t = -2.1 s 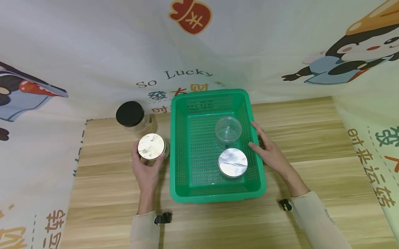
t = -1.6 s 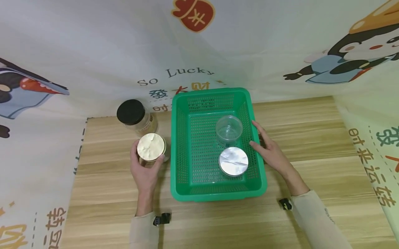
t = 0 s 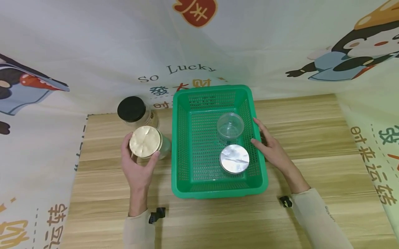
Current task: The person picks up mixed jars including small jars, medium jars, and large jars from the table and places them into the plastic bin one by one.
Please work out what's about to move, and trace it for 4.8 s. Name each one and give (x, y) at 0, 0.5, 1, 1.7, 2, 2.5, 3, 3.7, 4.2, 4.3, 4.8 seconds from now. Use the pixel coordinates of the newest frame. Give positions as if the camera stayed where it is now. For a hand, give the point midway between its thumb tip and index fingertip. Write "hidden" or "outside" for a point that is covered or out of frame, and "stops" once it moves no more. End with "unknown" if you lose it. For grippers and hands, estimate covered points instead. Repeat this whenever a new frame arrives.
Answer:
clear jar with gold lid: (148, 143) (151, 140) (155, 141) (166, 143) (170, 144) (181, 147) (186, 149) (193, 153) (199, 159) stops
left hand: (145, 141) (147, 138) (151, 139) (160, 141) (165, 141) (177, 143) (183, 145) (190, 150) (197, 156) stops

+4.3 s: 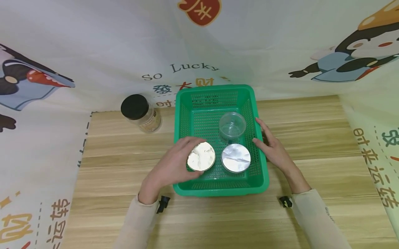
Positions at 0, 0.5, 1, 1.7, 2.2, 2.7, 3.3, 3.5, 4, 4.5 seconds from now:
clear jar with gold lid: (201, 157) (203, 158) (205, 163) stops
left hand: (200, 155) (200, 155) (202, 160) (203, 161) (203, 162) (201, 158) (192, 143) (187, 139) (168, 123) (154, 117)

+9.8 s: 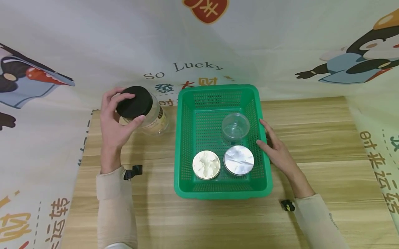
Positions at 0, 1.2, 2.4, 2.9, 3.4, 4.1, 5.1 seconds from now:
tall jar with black lid: (142, 110) (158, 108) (186, 112) (194, 113) (196, 115) (202, 121) (205, 126)
left hand: (139, 107) (155, 103) (183, 108) (191, 108) (194, 110) (200, 116) (202, 123)

